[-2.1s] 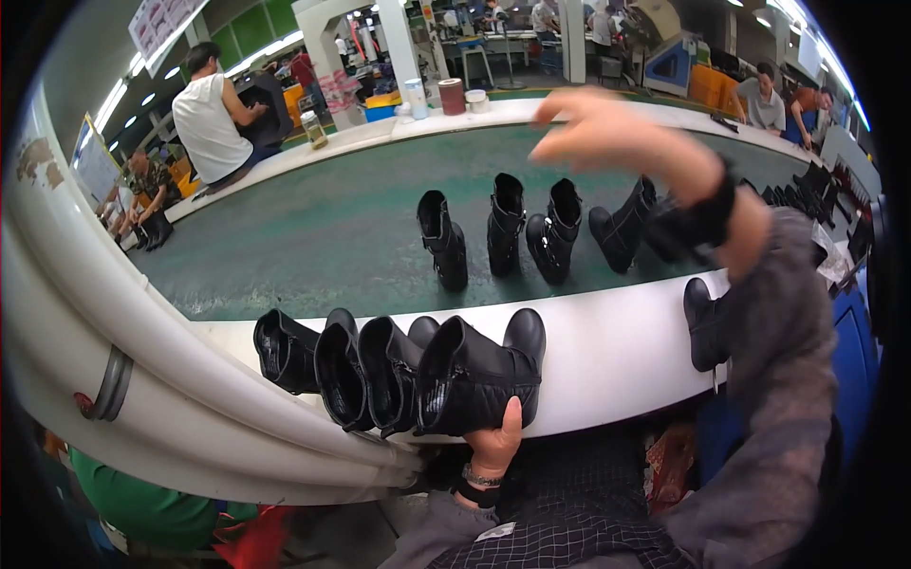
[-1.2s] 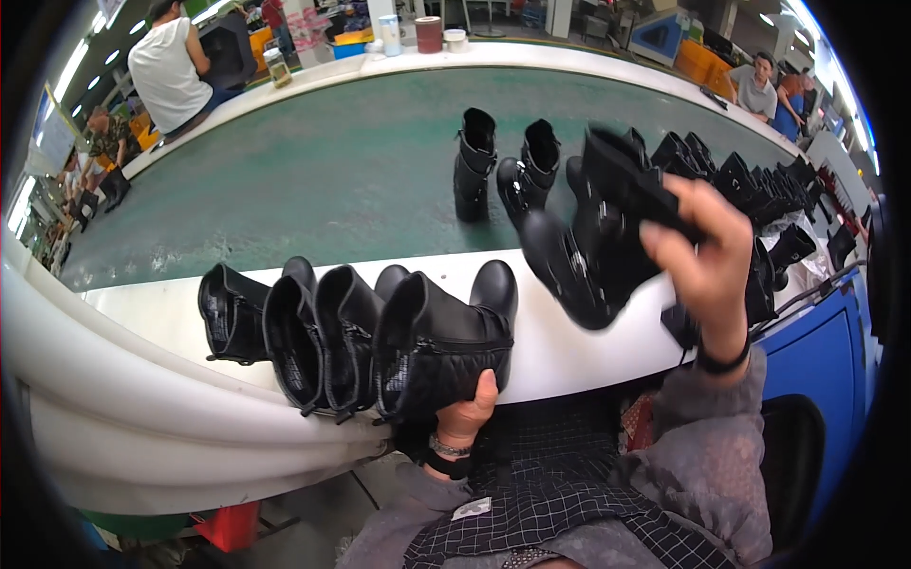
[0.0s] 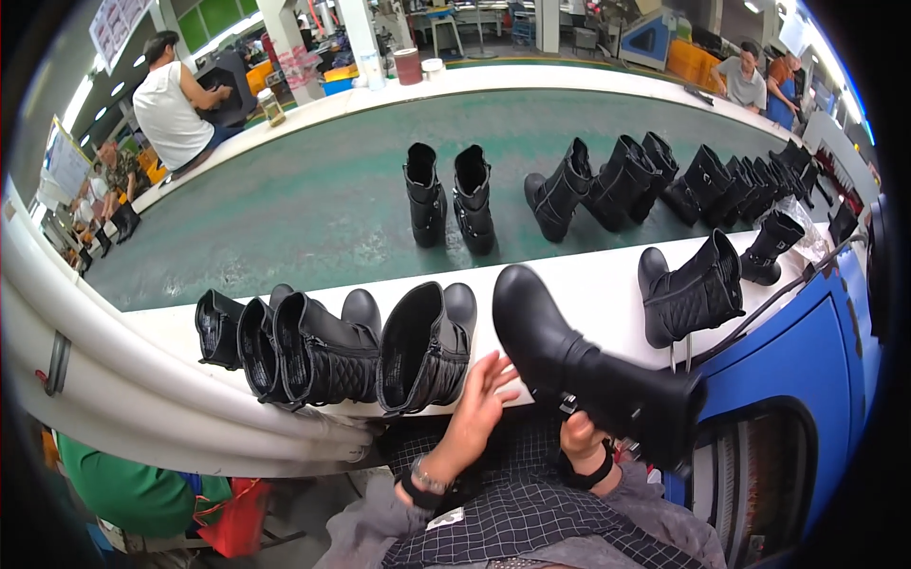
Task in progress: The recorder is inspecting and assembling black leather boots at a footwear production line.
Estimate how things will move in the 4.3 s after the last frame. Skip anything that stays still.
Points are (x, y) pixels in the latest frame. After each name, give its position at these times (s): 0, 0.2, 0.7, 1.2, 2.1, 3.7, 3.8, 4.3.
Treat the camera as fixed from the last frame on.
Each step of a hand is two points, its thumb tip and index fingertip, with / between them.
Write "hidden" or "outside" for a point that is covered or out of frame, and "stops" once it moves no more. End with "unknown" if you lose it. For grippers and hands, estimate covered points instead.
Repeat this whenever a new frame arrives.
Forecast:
black quilted leather boot with buckles: (591, 373) (544, 391) (539, 406) (536, 399) (540, 403) (542, 407) stops
metal lasting pliers with hammer head: (680, 351) (680, 351) (680, 351) (680, 351) (676, 380) (621, 327) (654, 257) (607, 320)
left hand: (499, 394)/(494, 349) (512, 361)/(505, 320) (519, 382)/(516, 329) (515, 371)/(483, 310) (545, 365)/(533, 316) (553, 367)/(546, 315) (554, 366)/(546, 316) (561, 366)/(554, 314)
right hand: (589, 374)/(610, 357) (565, 381)/(542, 374) (528, 404)/(545, 360) (613, 392)/(626, 363) (664, 427)/(685, 376) (677, 337)/(629, 290) (705, 285)/(660, 228) (654, 349)/(605, 313)

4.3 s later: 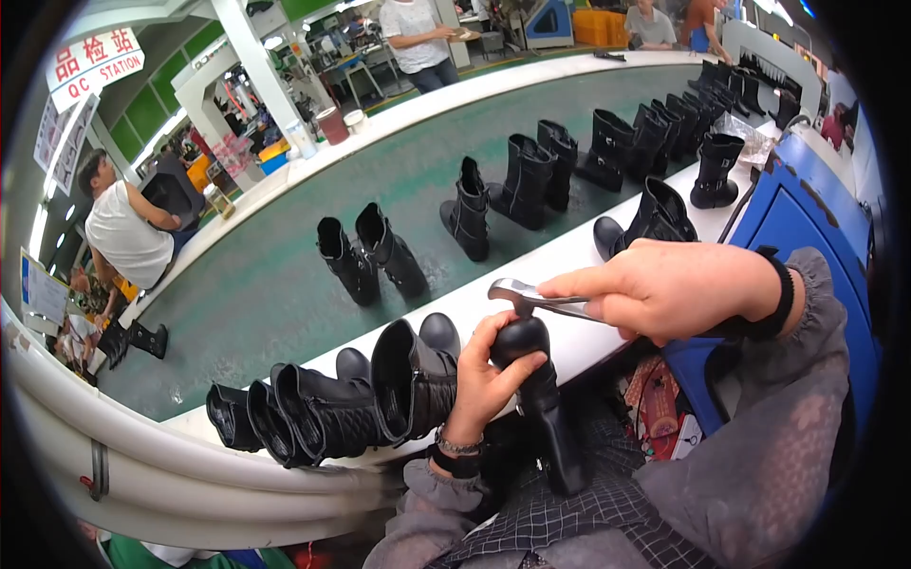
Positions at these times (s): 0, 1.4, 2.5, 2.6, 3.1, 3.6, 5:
black quilted leather boot with buckles: (541, 398) (570, 387) (597, 367) (597, 369) (594, 373) (586, 357) (499, 299)
metal lasting pliers with hammer head: (552, 302) (586, 283) (624, 244) (599, 291) (592, 316) (600, 300) (601, 305)
left hand: (543, 356)/(519, 313) (526, 366)/(501, 326) (560, 384)/(553, 337) (560, 389)/(554, 340) (551, 390)/(544, 345) (522, 393)/(508, 346) (509, 446)/(479, 414)
right hand: (602, 310)/(550, 296) (632, 297)/(597, 275) (692, 269)/(638, 225) (666, 307)/(615, 278) (655, 330)/(612, 308) (621, 324)/(620, 292) (524, 345)/(531, 320)

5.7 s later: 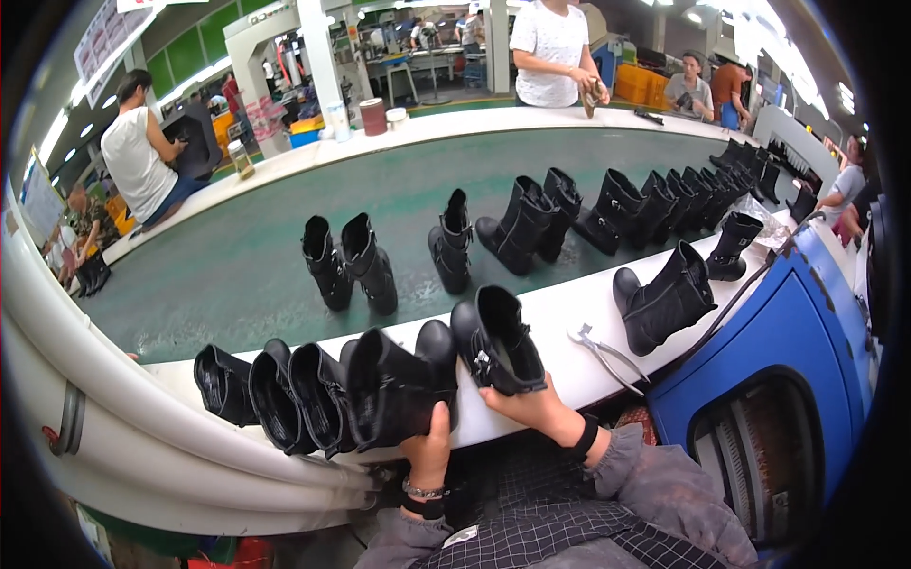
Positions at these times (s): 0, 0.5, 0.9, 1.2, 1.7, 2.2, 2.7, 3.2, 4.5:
black leather boot with side zipper: (400, 384) (351, 389) (341, 389) (354, 390) (367, 396) (341, 389) stops
black quilted leather boot with buckles: (497, 341) (406, 372) (391, 371) stops
black quilted leather boot with buckles: (326, 263) (326, 263) (326, 263) (326, 263) (332, 266) (438, 259) (509, 348) (515, 349) (584, 305)
black leather boot with two buckles: (367, 265) (367, 265) (367, 265) (367, 265) (368, 276) (503, 245) (578, 329) (574, 327) (664, 313)
left hand: (438, 404)/(429, 396) (397, 408)/(363, 391) (391, 410)/(368, 394) (405, 412)/(375, 400) (418, 425)/(406, 414) (393, 414)/(374, 399) (383, 422)/(340, 414) (525, 411)/(474, 373) (427, 440)/(400, 431)
right hand: (481, 394)/(498, 342) (413, 420)/(433, 376) (454, 369)/(441, 351) (353, 259)/(344, 214) (324, 259)/(332, 253) (467, 212)/(484, 214) (580, 397)/(607, 317) (588, 342)/(596, 314) (559, 354)/(579, 326)

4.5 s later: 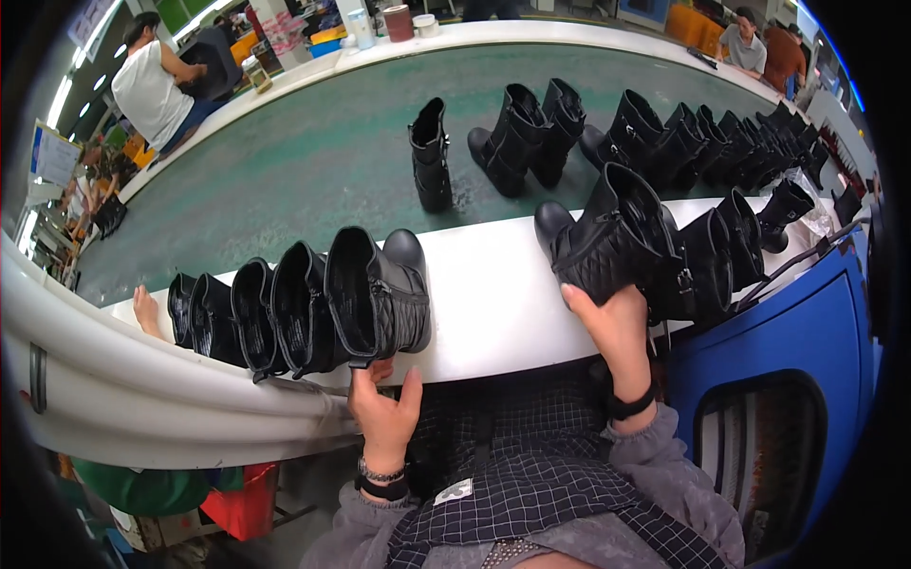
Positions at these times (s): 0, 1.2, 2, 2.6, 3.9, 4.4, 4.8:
black quilted leather boot with buckles: (376, 296) (404, 286) (442, 264) (449, 261) (486, 307) (485, 332) (479, 341)
black quilted leather boot with buckles: (605, 239) (557, 238) (610, 218) (617, 218) (583, 290) (580, 319) (593, 322)
left hand: (412, 369)/(386, 355) (455, 306)/(430, 282) (479, 298)/(450, 260) (484, 296)/(465, 259) (513, 340)/(495, 323) (517, 350)/(504, 343) (507, 360)/(486, 345)
right hand: (570, 290)/(598, 262) (555, 279)/(535, 254) (590, 273)/(574, 238) (595, 273)/(566, 248) (539, 328)/(575, 288) (583, 310)/(562, 280) (571, 328)/(559, 303)

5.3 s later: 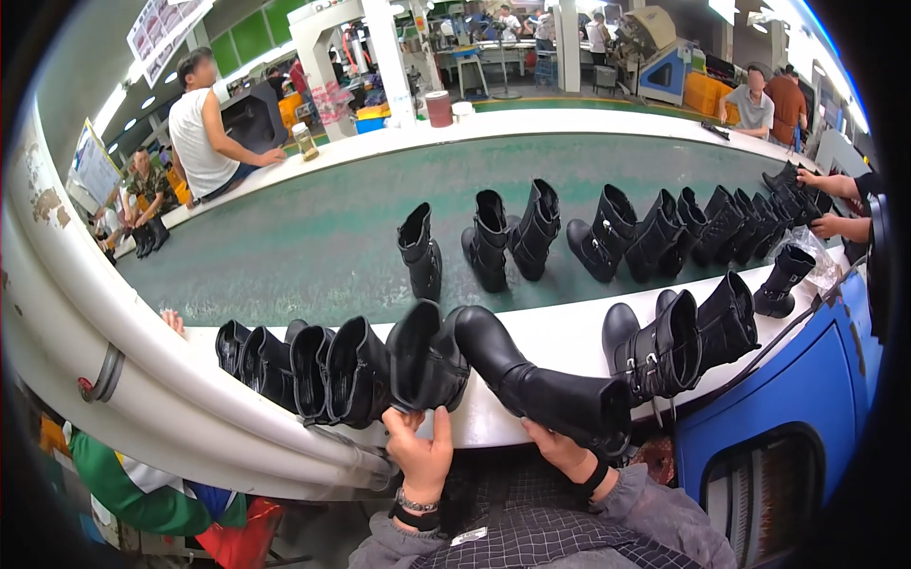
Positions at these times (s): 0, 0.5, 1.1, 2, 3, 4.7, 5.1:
black quilted leather boot with buckles: (544, 387) (537, 427) (548, 417) (555, 411) (563, 413) (562, 431) (560, 433)
metal lasting pliers with hammer head: (663, 411) (663, 411) (666, 408) (669, 404) (669, 392) (641, 335) (649, 320)
left hand: (439, 409)/(413, 401) (521, 374)/(504, 356) (555, 379)/(532, 343) (517, 327)/(533, 333) (582, 363)/(568, 321) (590, 381)/(585, 348) (587, 381)/(584, 349)
right hand: (524, 424)/(532, 394) (555, 430)/(553, 413) (662, 404)/(676, 376) (657, 444)/(674, 411) (693, 431)/(690, 376) (666, 334)/(637, 311) (666, 320)/(633, 306)

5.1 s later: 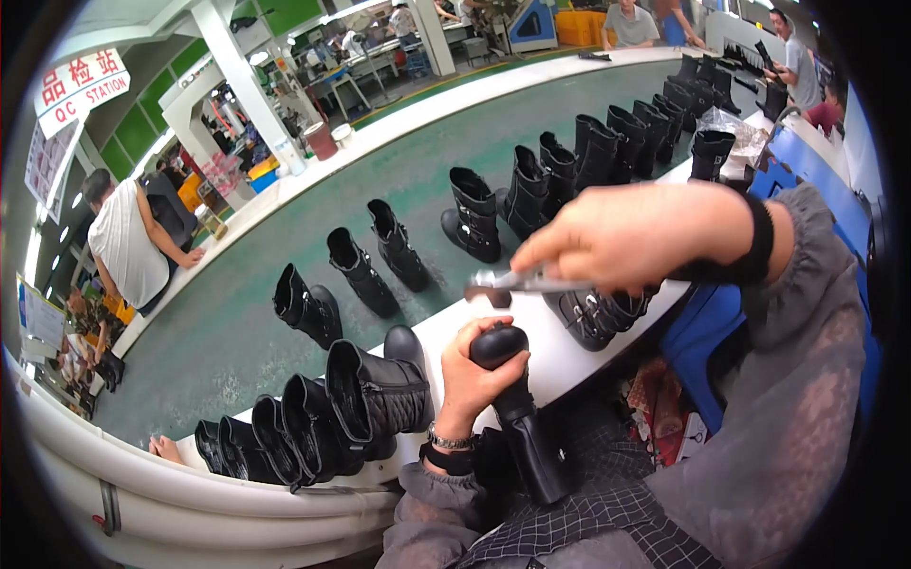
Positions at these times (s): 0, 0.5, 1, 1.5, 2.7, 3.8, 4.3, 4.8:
black quilted leather boot with buckles: (518, 413) (510, 409) (509, 414) (512, 413) (508, 419) (500, 418) (497, 420) (508, 360)
metal lasting pliers with hammer head: (530, 284) (470, 211) (498, 313) (488, 295) (536, 250) (529, 273) (519, 329) hidden
left hand: (523, 354)/(508, 324) (511, 357)/(494, 334) (511, 364)/(493, 337) (509, 363)/(494, 340) (508, 369)/(489, 345) (492, 373)/(477, 348) (486, 370)/(470, 348) (472, 360)/(431, 338)
right hand: (561, 271)/(525, 269) (546, 224)/(505, 208) (544, 303)/(508, 307) (548, 297)/(515, 294) (578, 273)/(541, 246) (575, 302)/(545, 264) (555, 359)/(542, 326) (510, 389)/(500, 352)

